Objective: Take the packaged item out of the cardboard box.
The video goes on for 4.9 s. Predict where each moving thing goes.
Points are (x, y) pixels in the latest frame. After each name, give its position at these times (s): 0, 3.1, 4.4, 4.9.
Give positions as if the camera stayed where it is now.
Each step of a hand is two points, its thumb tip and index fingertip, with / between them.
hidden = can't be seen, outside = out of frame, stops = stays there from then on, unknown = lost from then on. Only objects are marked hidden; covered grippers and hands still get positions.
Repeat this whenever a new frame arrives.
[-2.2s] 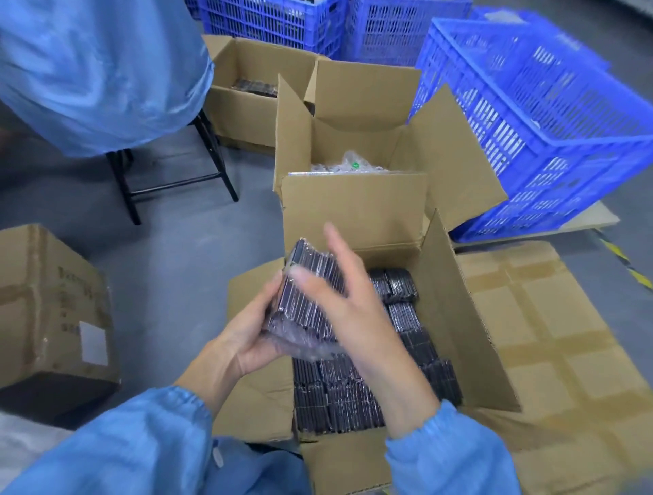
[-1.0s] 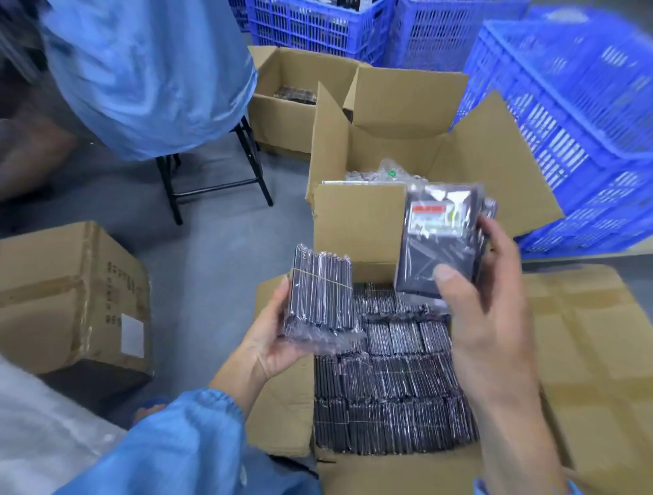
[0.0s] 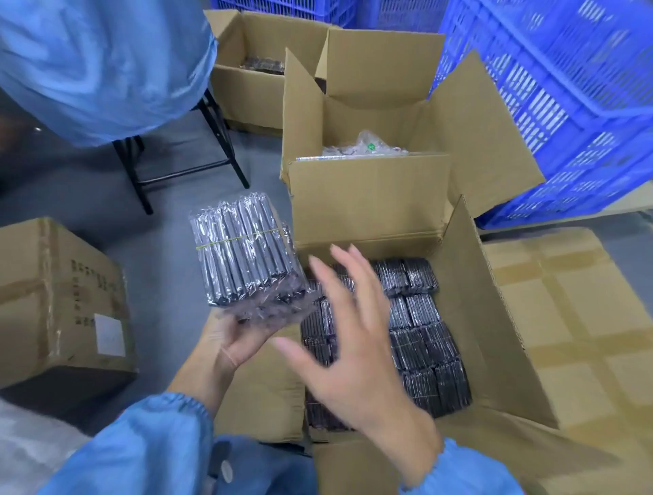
banded bundle of black packets: (243, 250) (257, 273) (276, 281) hidden
banded bundle of black packets: hidden (217, 220) (256, 228) hidden
banded bundle of black packets: hidden hidden (383, 170) (232, 183)
left hand: (281, 292)/(291, 285) (255, 256)/(279, 256) (256, 270)/(280, 258) unknown
right hand: (277, 334)/(313, 257) (397, 331)/(418, 313) (355, 191)/(394, 105) (177, 223)/(221, 109)

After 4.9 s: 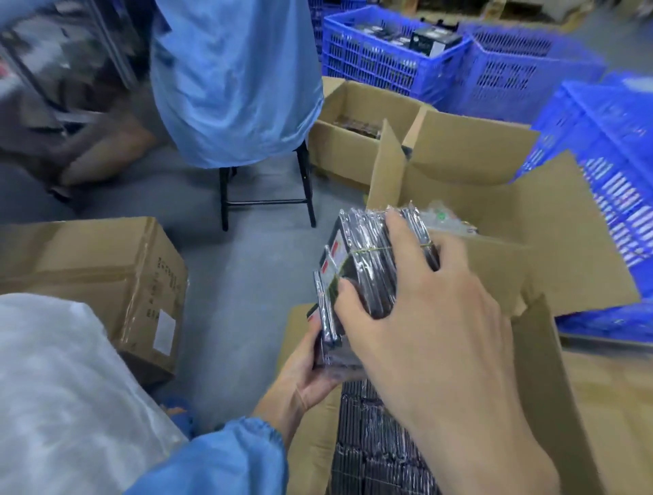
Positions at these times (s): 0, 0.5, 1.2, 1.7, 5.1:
banded bundle of black packets: (375, 260) (366, 275) (388, 269) (396, 280) hidden
right hand: (326, 285)/(378, 195) (411, 250)/(454, 173) outside/(510, 493) (470, 492)/(508, 489) unknown

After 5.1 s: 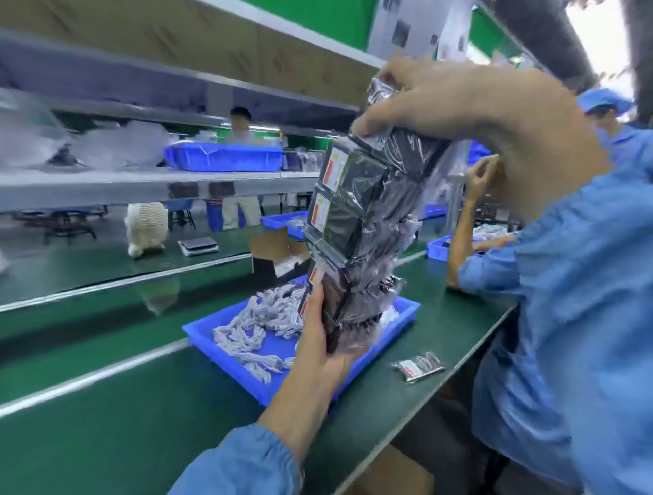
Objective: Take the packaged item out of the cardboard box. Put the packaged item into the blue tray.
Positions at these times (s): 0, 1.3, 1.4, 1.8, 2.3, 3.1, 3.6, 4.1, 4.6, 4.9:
banded bundle of black packets: (342, 322) (245, 335) (245, 335) (245, 335) hidden hidden hidden (221, 324) (215, 317) (221, 322)
banded bundle of black packets: (352, 286) (267, 322) stops
banded bundle of black packets: (352, 255) (294, 314) stops
banded bundle of black packets: (357, 223) (315, 310) stops
banded bundle of black packets: (367, 182) (341, 309) stops
banded bundle of black packets: (406, 138) hidden hidden hidden (370, 298) stops

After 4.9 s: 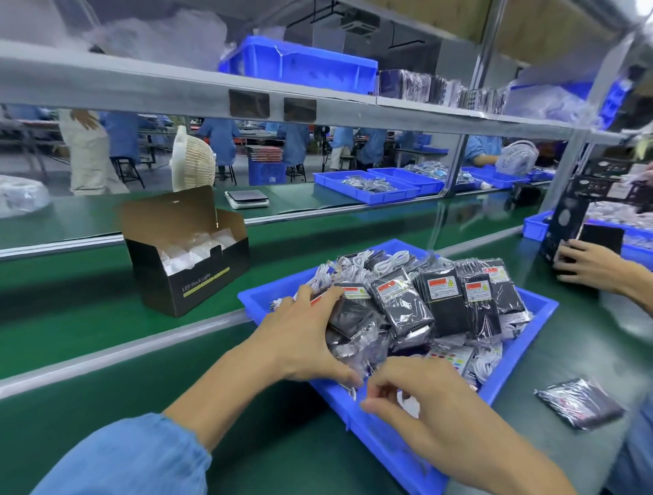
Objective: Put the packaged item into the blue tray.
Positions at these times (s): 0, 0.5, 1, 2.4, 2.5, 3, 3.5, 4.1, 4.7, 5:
banded bundle of black packets: (342, 329) (334, 321) (303, 303) stops
banded bundle of black packets: (402, 305) (402, 305) hidden (405, 310) (403, 320) (399, 311) (405, 338) (405, 338) hidden hidden
banded bundle of black packets: (444, 302) (444, 302) (444, 302) (444, 302) (444, 302) (444, 302) (448, 310) (441, 295) (457, 329) (457, 329)
left hand: (359, 383)/(347, 288) (349, 372)/(340, 294) (351, 294)/(360, 273) (418, 307)/(408, 288) (417, 303)/(406, 286) (403, 282)/(398, 279) (444, 289)/(449, 281) (411, 265)/(422, 269) (477, 278)/(465, 282) (457, 265)/(454, 278)
right hand: (358, 403)/(371, 411) (394, 399)/(400, 394) (345, 333)/(349, 308) (433, 407)/(420, 388) (427, 428)/(421, 403) (387, 418)/(388, 419) (453, 377)/(462, 357) (412, 416)/(431, 409) (479, 370)/(499, 353) (465, 369)/(496, 376)

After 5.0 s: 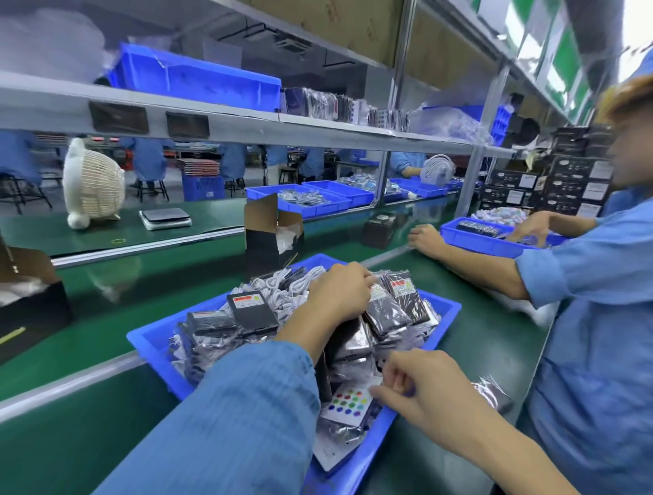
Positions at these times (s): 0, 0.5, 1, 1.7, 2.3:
banded bundle of black packets: (407, 298) (411, 301) (397, 298) (390, 279) (415, 305)
left hand: (366, 279)/(365, 291) (375, 301)/(394, 299) (390, 272)/(390, 275) (379, 259)/(375, 272) (390, 246)/(368, 271)
right hand: (370, 388)/(395, 393) (423, 344)/(406, 295) (407, 330)/(397, 298) (407, 346)/(420, 352) (402, 334)/(412, 352)

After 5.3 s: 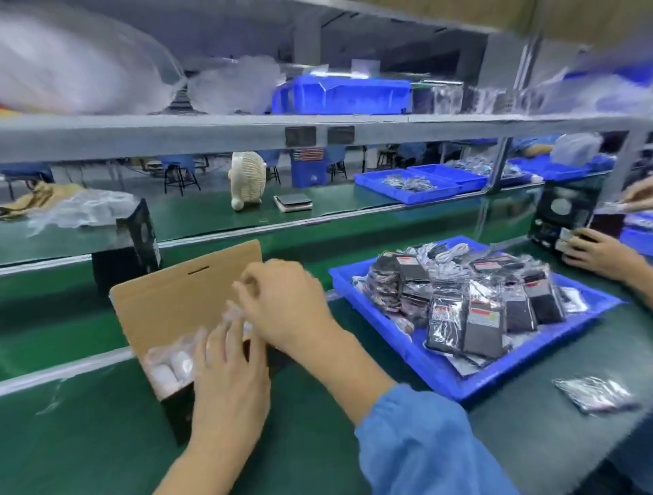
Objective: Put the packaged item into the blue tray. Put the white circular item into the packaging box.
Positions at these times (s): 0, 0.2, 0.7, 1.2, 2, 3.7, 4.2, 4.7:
black product box with brown lid: (209, 362) (218, 354) (272, 342) (267, 336) (259, 346) (248, 346) (261, 358) (253, 367)
small remote with colored buttons: hidden hidden (266, 297) (269, 333) hidden hidden hidden hidden
single black packet: hidden hidden hidden (406, 288) (297, 326) hidden hidden hidden
left hand: (203, 377)/(191, 328) (245, 382)/(257, 353) (298, 380)/(274, 339) (300, 366)/(270, 347) (292, 385)/(250, 363) (125, 335)/(127, 316) (212, 351)/(205, 317) (206, 362)/(215, 345)
right hand: (243, 287)/(250, 286) (401, 267)/(405, 258) (285, 283)/(271, 279) (392, 297)/(392, 270) (327, 334)/(320, 336) (184, 400)/(188, 383) (327, 285)/(328, 261) (309, 347)/(299, 329)

